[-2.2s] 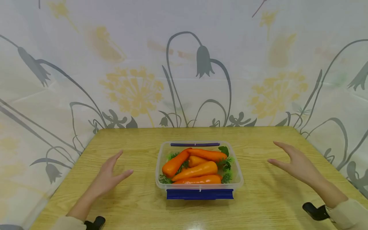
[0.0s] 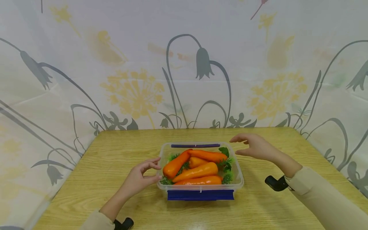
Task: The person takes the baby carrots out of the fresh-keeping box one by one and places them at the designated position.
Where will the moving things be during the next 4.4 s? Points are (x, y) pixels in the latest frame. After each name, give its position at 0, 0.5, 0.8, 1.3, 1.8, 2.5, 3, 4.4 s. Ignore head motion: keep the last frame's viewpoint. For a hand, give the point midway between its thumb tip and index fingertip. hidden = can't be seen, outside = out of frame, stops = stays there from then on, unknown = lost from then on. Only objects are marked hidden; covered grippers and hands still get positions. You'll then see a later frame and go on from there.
orange carrot with broad green leaves: (209, 156) (209, 156) (209, 156) (209, 156) (208, 156) (207, 155) (207, 147) (239, 136)
right hand: (234, 147) (223, 146) (216, 146) (209, 151) (208, 155) (205, 154) (205, 146) (236, 132)

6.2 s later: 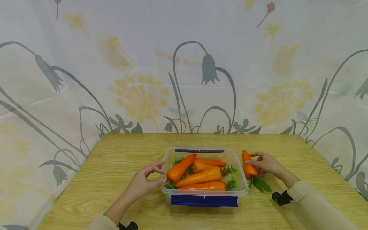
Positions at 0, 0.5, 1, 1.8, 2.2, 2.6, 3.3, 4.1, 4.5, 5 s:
orange carrot with feathery green top: (181, 168) (181, 168) (181, 168) (181, 168) (181, 168) (181, 168) (181, 168) (180, 169) (182, 168) (191, 165)
right hand: (249, 159) (251, 150) (244, 144) (226, 144) (217, 146) (207, 151) (192, 159) (183, 169) (184, 166) (193, 163)

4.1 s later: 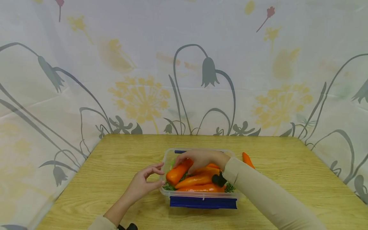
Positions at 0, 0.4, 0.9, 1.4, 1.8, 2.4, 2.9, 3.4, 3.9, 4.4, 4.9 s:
orange carrot with feathery green top: (180, 170) (181, 169) (191, 166) (204, 155) (216, 151) (233, 152) (247, 155) (255, 160) (258, 166) (255, 167) (254, 161)
right hand: (182, 170) (184, 167) (193, 164) (206, 154) (216, 149) (233, 150) (246, 152) (255, 155) (258, 161) (258, 163) (256, 154)

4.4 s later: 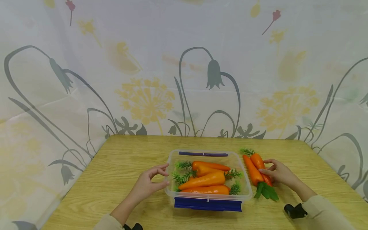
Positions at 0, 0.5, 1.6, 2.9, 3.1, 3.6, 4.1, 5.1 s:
long light-orange carrot with green top: (205, 180) (205, 180) (205, 180) (205, 180) (205, 181) (205, 180) (208, 175) (233, 159)
right hand: (262, 165) (261, 157) (231, 150) (210, 179) (210, 180) (211, 179) (213, 173) (238, 161)

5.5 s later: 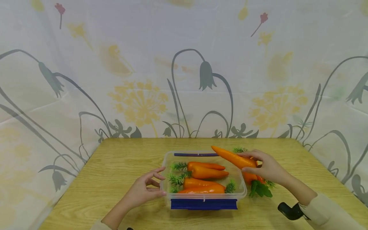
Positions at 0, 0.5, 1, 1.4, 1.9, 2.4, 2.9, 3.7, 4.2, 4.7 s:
long light-orange carrot with green top: (237, 160) (247, 164) (260, 164) (268, 166) (268, 173) (262, 171) stops
right hand: (240, 161) (252, 165) (263, 166) (270, 168) (268, 172) (269, 171) (263, 162) (240, 151) (223, 152) (206, 164)

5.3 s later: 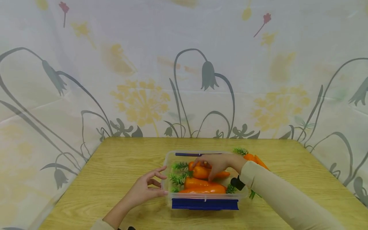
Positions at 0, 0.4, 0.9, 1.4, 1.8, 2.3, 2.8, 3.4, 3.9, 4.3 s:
thick orange carrot with green top: (208, 174) (208, 176) (208, 174) (211, 166) (218, 160) (229, 157) (245, 161) (266, 168) (278, 169) (281, 172)
right hand: (201, 174) (201, 174) (200, 169) (202, 161) (209, 153) (222, 148) (237, 150) (257, 155) (271, 155) (274, 159)

